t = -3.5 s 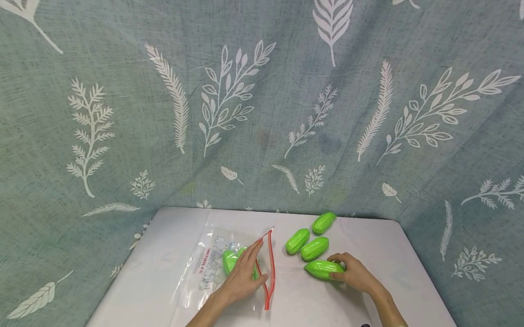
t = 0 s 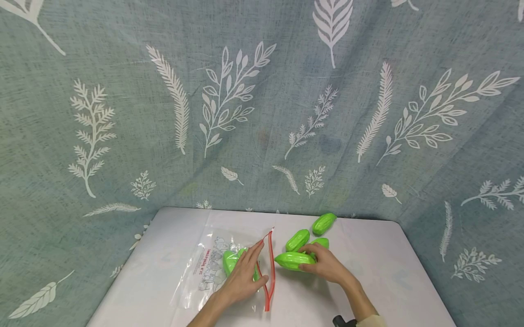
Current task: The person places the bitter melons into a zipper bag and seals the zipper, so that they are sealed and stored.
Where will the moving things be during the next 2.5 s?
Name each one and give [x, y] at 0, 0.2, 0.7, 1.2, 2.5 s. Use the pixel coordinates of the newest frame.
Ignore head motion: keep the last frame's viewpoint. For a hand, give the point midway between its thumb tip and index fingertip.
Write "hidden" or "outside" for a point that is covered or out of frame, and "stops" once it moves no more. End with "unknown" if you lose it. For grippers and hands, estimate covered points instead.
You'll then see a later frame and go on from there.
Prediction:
green bitter melon: [295, 262] [293, 262] [289, 262] [285, 262] [279, 262]
right hand: [284, 258] [282, 258] [277, 259] [274, 258] [267, 258]

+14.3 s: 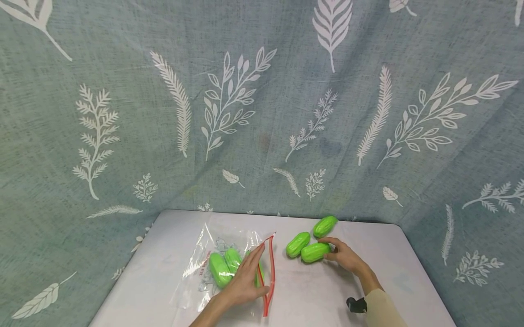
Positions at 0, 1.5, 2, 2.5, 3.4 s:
green bitter melon: [315, 253] hidden hidden hidden [298, 257]

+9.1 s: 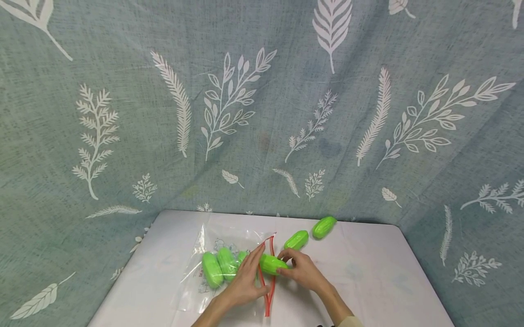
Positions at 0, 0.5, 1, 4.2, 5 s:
green bitter melon: [273, 265] [270, 266] [268, 266] hidden [254, 257]

